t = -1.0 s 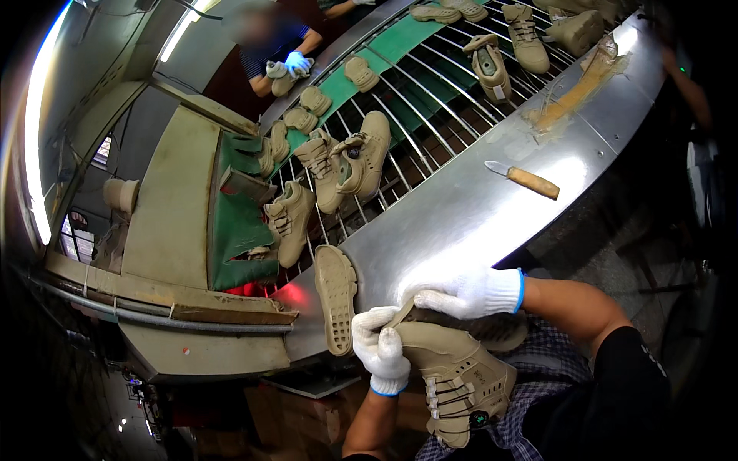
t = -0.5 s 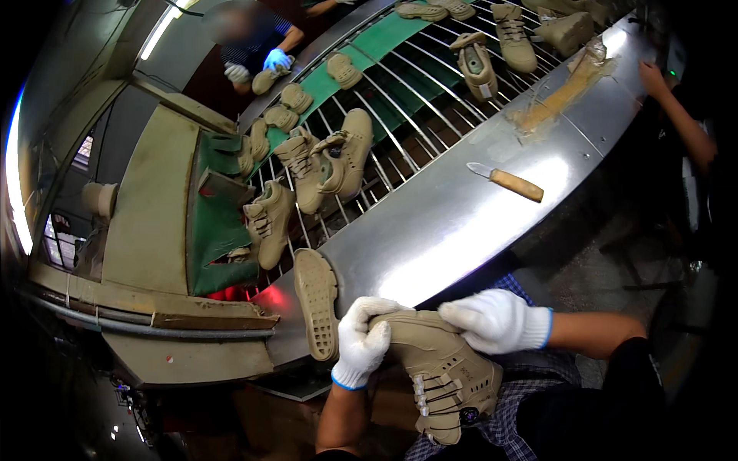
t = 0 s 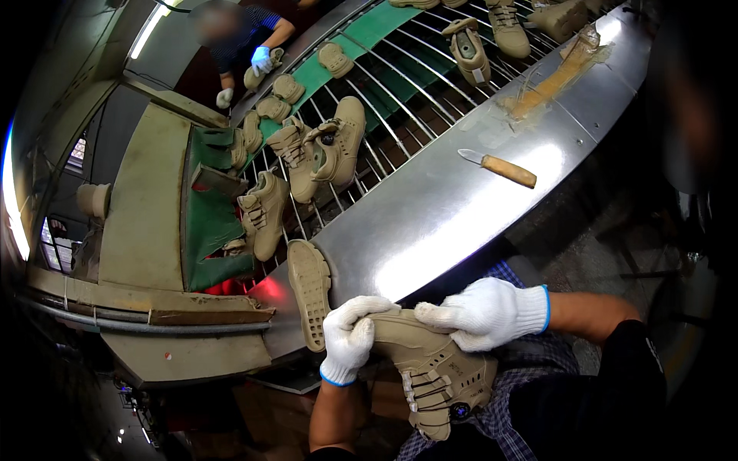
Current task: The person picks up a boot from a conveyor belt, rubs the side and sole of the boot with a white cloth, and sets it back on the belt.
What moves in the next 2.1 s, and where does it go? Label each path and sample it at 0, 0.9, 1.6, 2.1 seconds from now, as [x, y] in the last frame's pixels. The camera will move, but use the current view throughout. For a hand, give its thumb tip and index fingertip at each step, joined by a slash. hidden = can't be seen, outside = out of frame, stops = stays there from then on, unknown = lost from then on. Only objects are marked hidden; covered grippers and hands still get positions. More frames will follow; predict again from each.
tan lace-up boot with sole: [436, 364] [492, 331] [466, 355] [471, 352]
left hand: [374, 318]/[385, 302] [439, 286]/[444, 265] [431, 306]/[410, 284] [441, 319]/[426, 294]
right hand: [457, 330]/[414, 306] [491, 268]/[472, 222] [452, 319]/[431, 269] [469, 308]/[448, 267]

